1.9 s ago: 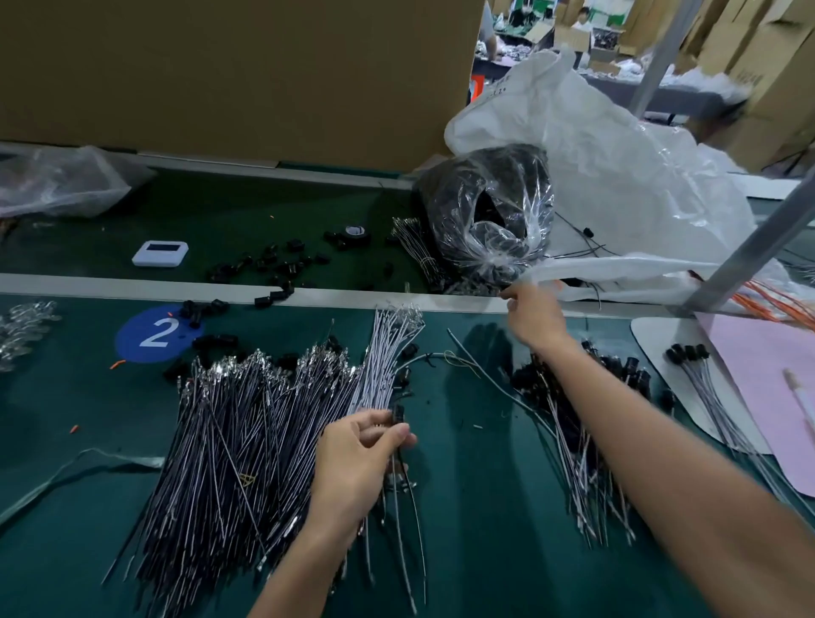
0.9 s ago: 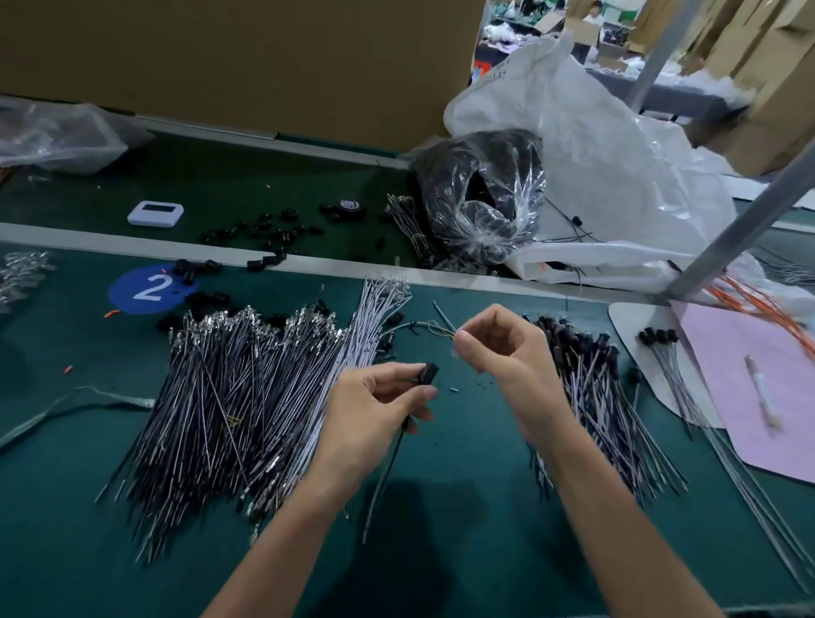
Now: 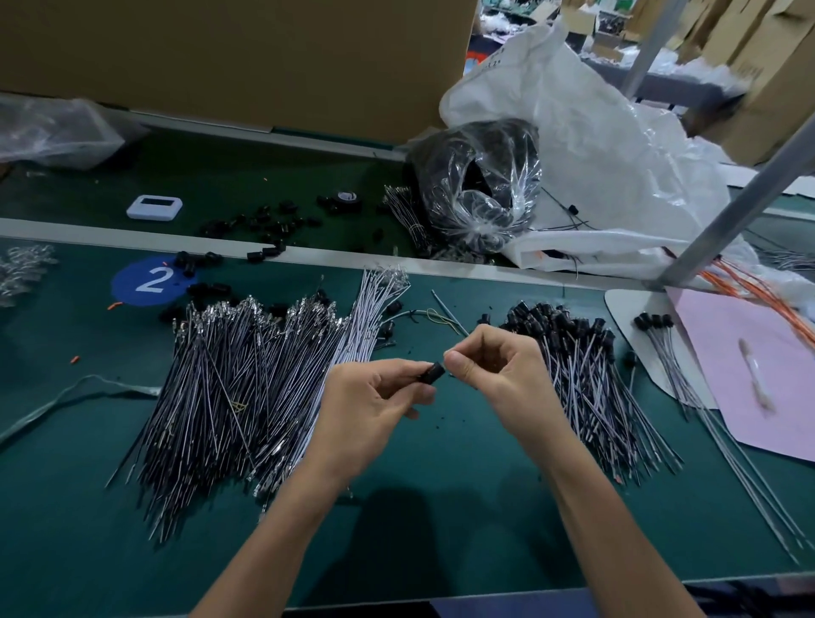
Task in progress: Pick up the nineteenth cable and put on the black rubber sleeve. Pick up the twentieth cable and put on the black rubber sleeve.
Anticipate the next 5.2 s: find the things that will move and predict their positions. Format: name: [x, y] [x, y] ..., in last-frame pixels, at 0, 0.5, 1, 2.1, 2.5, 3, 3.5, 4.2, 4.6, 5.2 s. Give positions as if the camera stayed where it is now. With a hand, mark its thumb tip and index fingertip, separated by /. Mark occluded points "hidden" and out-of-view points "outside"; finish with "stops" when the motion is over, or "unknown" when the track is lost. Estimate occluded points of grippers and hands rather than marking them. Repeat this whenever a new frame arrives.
grey and black wire pair: hidden hidden hidden hidden [369, 372] [370, 358] [428, 349] [368, 353] [398, 371] [486, 386]
left hand: [428, 391]/[441, 367] [420, 389]/[435, 364] [442, 387]/[452, 365] [318, 372]/[312, 362] [253, 374]/[248, 357] [254, 375]/[251, 349] [245, 357]/[248, 335] [357, 353]/[349, 309] [361, 332]/[367, 319] [443, 369]/[446, 347]
right hand: [439, 358]/[450, 366] [438, 362]/[453, 372] [454, 367]/[452, 369] [467, 398]/[473, 385] [371, 367]/[370, 382] [371, 353]/[371, 365] [419, 331]/[417, 329] [373, 363]/[369, 362] [392, 361]/[390, 362] [466, 358]/[465, 354]

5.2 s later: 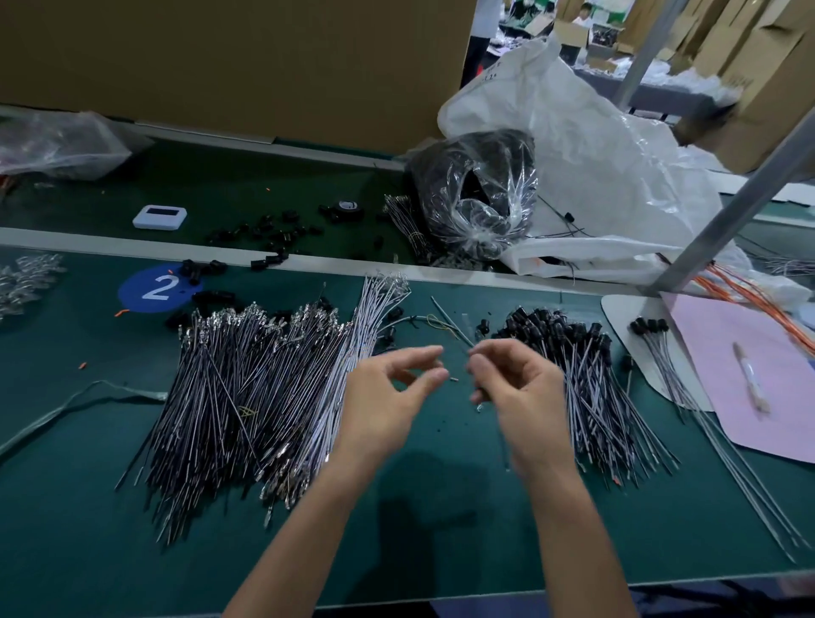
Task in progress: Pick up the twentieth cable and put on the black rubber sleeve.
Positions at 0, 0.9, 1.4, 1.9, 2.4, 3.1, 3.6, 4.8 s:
grey and black wire pair: [486, 389] [518, 432] [494, 380] [491, 381] [484, 387] [485, 385] [480, 387] [490, 391]
black rubber sleeve: hidden hidden [449, 342] [437, 346] [449, 358] [443, 367] [434, 370] [402, 396]
left hand: [444, 373]/[447, 351] [391, 311]/[393, 316] [440, 347]/[440, 333] [428, 351]/[430, 333] [442, 369]/[443, 348] [434, 373]/[444, 355] [426, 371]/[432, 357] [439, 397]/[440, 371]
right hand: [467, 361]/[466, 357] [505, 424]/[500, 423] [480, 372]/[478, 376] [477, 369]/[474, 375] [469, 372]/[464, 374] [471, 371]/[464, 379] [465, 377]/[461, 387] [477, 378]/[472, 388]

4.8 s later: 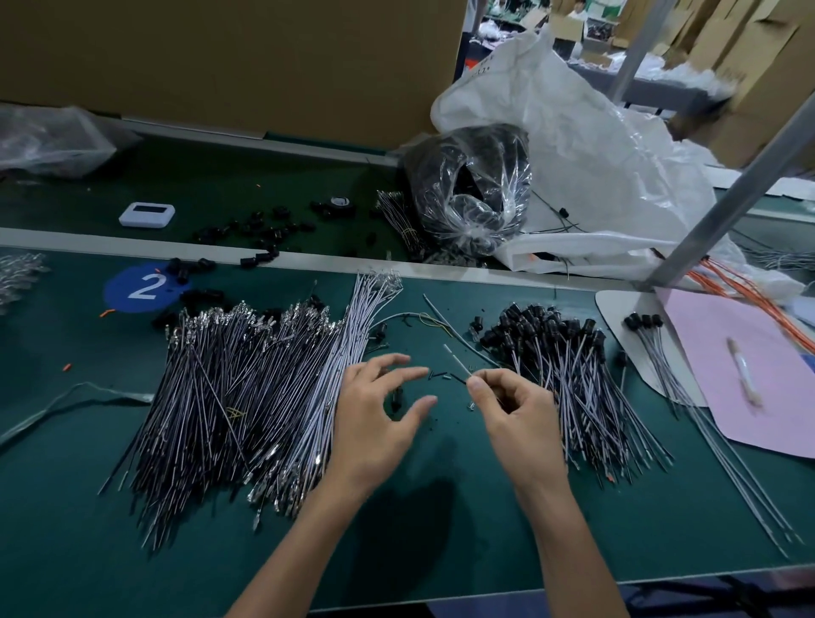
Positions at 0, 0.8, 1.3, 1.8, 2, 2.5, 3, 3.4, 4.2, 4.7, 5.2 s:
grey and black wire pair: [481, 389] [491, 419] [487, 416] [509, 380] [511, 370] [482, 372] [466, 371] [464, 377] [462, 403] [463, 389] [463, 390]
black rubber sleeve: hidden hidden hidden [390, 318] [416, 342] [420, 355] [418, 357] [420, 361] [429, 370] [410, 360] [420, 372]
left hand: [431, 395]/[431, 369] [431, 382]/[436, 394] [381, 314]/[368, 312] [395, 321]/[384, 318] [418, 359]/[404, 346] [416, 363]/[423, 353] [418, 365]/[426, 354] [426, 375]/[429, 342] [429, 373]/[429, 351] [402, 365]/[403, 352] [417, 376]/[417, 361]
right hand: [468, 376]/[463, 386] [472, 406]/[466, 420] [472, 405]/[464, 414] [495, 370]/[486, 379] [497, 357]/[490, 363] [467, 358]/[464, 367] [448, 356]/[447, 366] [450, 362]/[445, 374] [441, 366]/[435, 380] [449, 381]/[448, 381] [453, 386]/[452, 386]

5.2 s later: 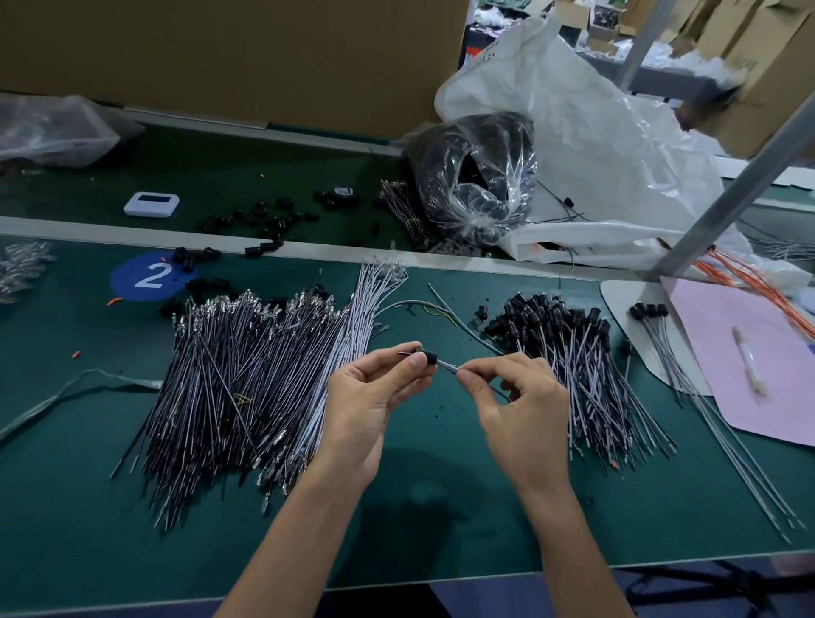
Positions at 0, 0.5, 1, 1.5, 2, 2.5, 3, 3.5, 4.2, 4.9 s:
grey and black wire pair: [469, 376] [460, 371] [448, 365] [416, 347] [488, 382] [437, 383] stops
black rubber sleeve: [427, 358] [434, 357] [430, 354] [472, 365] [471, 320] [414, 326] [423, 350] stops
left hand: [423, 362]/[423, 348] [434, 360]/[430, 348] [423, 349]/[432, 342] [341, 326]/[349, 323] [405, 337]/[405, 318] [428, 339]/[423, 309] [423, 332]/[421, 316] [417, 335]/[423, 322] [430, 339]/[417, 322] [415, 338]/[419, 321]
right hand: [459, 373]/[457, 372] [446, 365]/[448, 365] [430, 361]/[434, 352] [473, 376]/[475, 369] [477, 319]/[480, 300] [434, 370]/[422, 373] [426, 371]/[419, 373] [430, 371]/[422, 368] [429, 368]/[421, 361] [423, 368]/[418, 358]

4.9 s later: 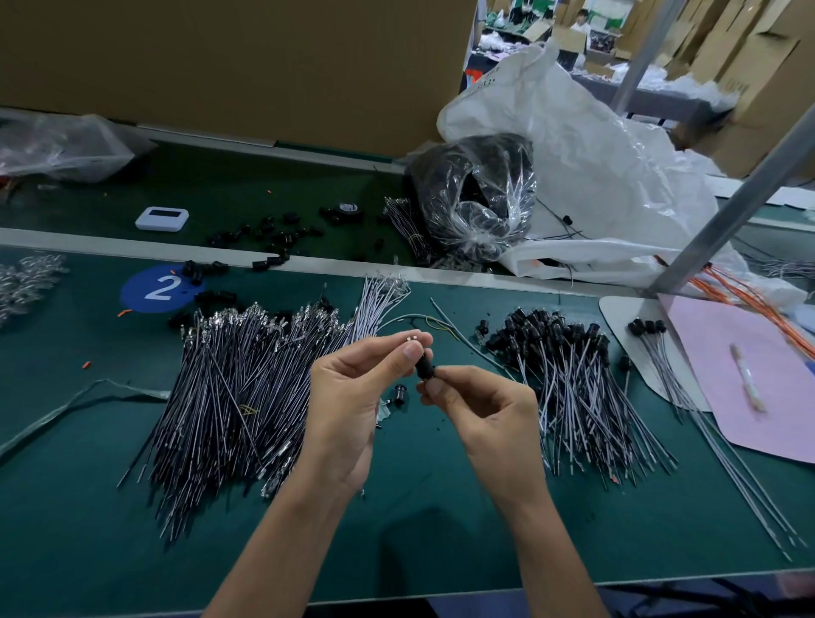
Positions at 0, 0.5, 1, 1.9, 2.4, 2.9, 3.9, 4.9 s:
grey and black wire pair: [438, 399] [434, 412] [434, 410] [423, 418] [404, 398] [391, 430] [381, 404] [388, 407]
black rubber sleeve: [424, 366] [422, 374] [431, 368] [427, 365] [402, 343] [387, 349] [414, 355] [425, 370]
small clear bulb: hidden hidden hidden hidden hidden hidden [427, 343] [440, 363]
left hand: [420, 351]/[423, 336] [421, 358]/[424, 344] [444, 387]/[445, 341] [447, 380]/[444, 360] [420, 360]/[421, 340] [402, 361]/[405, 368] [418, 369]/[424, 354] [423, 380]/[430, 363]
right hand: [426, 381]/[422, 371] [416, 383]/[414, 372] [429, 385]/[430, 390] [416, 385]/[419, 402] [396, 369]/[398, 388] [457, 388]/[444, 380] [428, 350]/[429, 334] [440, 370]/[437, 357]

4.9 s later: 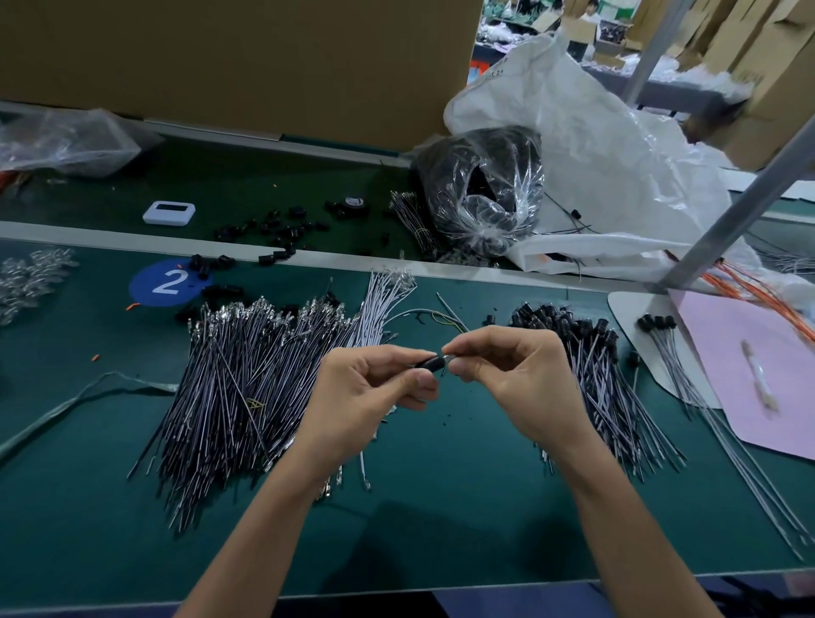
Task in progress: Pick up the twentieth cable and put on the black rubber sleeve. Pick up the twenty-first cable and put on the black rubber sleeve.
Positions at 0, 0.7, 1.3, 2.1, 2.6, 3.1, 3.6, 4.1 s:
grey and black wire pair: [395, 401] [409, 399] [651, 417] hidden hidden hidden hidden hidden
black rubber sleeve: [432, 364] [446, 375] [635, 333] hidden hidden hidden hidden hidden
small clear bulb: [447, 358] [458, 371] hidden hidden hidden hidden hidden hidden
grey wire: hidden hidden hidden [364, 379] [373, 366] [391, 387] [416, 403] [428, 422]
left hand: [430, 375]/[437, 357] [442, 385]/[451, 370] [319, 358]/[313, 330] [275, 369]/[268, 360] [351, 328]/[341, 303] [347, 320]/[358, 312] [333, 353]/[327, 348] [243, 378]/[234, 361]
right hand: [447, 365]/[444, 352] [452, 384]/[455, 369] [637, 326]/[620, 318] [378, 377]/[382, 389] [376, 389]/[374, 377] [401, 411]/[395, 407] [403, 403]/[397, 410] [412, 406]/[408, 414]

